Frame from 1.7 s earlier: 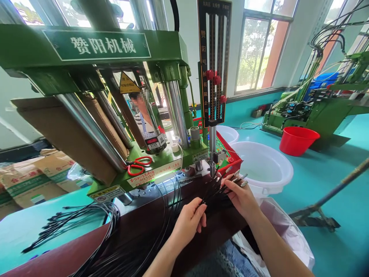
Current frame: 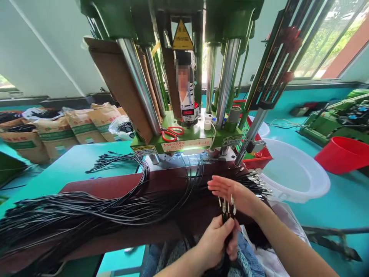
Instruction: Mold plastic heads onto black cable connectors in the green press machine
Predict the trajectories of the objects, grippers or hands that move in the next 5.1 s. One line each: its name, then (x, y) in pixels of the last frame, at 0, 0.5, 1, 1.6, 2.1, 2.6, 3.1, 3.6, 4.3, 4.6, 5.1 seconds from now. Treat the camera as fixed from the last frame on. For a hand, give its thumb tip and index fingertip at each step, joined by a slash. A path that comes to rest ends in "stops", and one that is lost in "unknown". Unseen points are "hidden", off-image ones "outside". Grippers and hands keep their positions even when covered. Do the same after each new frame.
bunch of black cables with metal plugs: (226, 227) (229, 237) (209, 222) (222, 226) (224, 224) (219, 223) (219, 225) (216, 222) (217, 226) stops
slotted metal jig bar: hidden hidden (215, 155) (231, 180) (228, 177) (231, 180) (228, 180) (231, 180) (226, 182) (224, 184) (223, 182)
left hand: (234, 217)/(239, 228) (234, 200)/(234, 208) (212, 192)/(214, 199) (235, 199)/(226, 202) (237, 197)/(230, 200) (232, 192)/(226, 196) (234, 194)/(225, 199) (222, 185)/(221, 199) (230, 195)/(219, 208) (230, 193)/(220, 207) (227, 198)/(223, 200)
right hand: (227, 191)/(210, 185) (212, 194)/(202, 188) (220, 164)/(216, 161) (241, 191)/(232, 184) (237, 193)/(232, 184) (240, 191)/(234, 183) (238, 192)/(231, 184) (240, 193)/(233, 184) (239, 197)/(231, 188) stops

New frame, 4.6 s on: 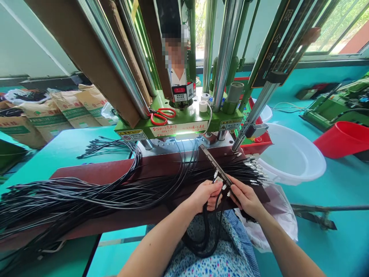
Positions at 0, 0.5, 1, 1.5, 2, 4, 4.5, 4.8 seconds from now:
bunch of black cables with metal plugs: (210, 212) (209, 212) (210, 211) (209, 209) (208, 207) (203, 203) (212, 184) (204, 175)
slotted metal jig bar: (219, 170) (218, 168) (221, 167) (221, 170) (218, 170) hidden (221, 157) (195, 152)
left hand: (225, 180)/(214, 193) (221, 184)/(217, 186) (218, 180)/(218, 186) (215, 173)/(214, 181) (214, 171)/(212, 180) (202, 165)/(199, 175) (203, 189)/(204, 184) (189, 199)/(192, 198)

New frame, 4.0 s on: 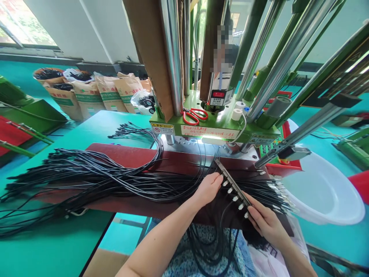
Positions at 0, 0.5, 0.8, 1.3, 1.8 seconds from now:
bunch of black cables with metal plugs: (219, 215) (229, 198) (220, 185) (216, 187) (224, 185)
slotted metal jig bar: hidden (244, 172) (217, 159) stops
left hand: (224, 175)/(219, 185) (222, 202)/(223, 196) (209, 208)/(211, 207) (206, 185)/(207, 188) (223, 188)/(224, 186)

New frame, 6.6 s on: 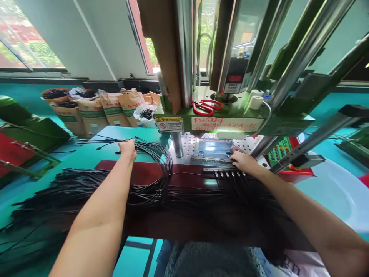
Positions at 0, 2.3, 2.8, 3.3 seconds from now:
bunch of black cables with metal plugs: (234, 192) (247, 188) (223, 160) (222, 160)
slotted metal jig bar: (225, 170) (225, 149) hidden hidden
right hand: (235, 162)/(231, 161) (242, 148)/(240, 148) unknown

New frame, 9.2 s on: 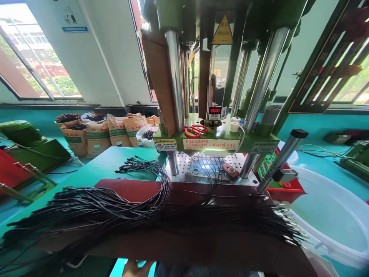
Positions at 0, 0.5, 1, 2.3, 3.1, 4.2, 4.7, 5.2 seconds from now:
bunch of black cables with metal plugs: hidden hidden hidden (241, 206) (239, 200) (230, 227) (246, 227) (256, 243)

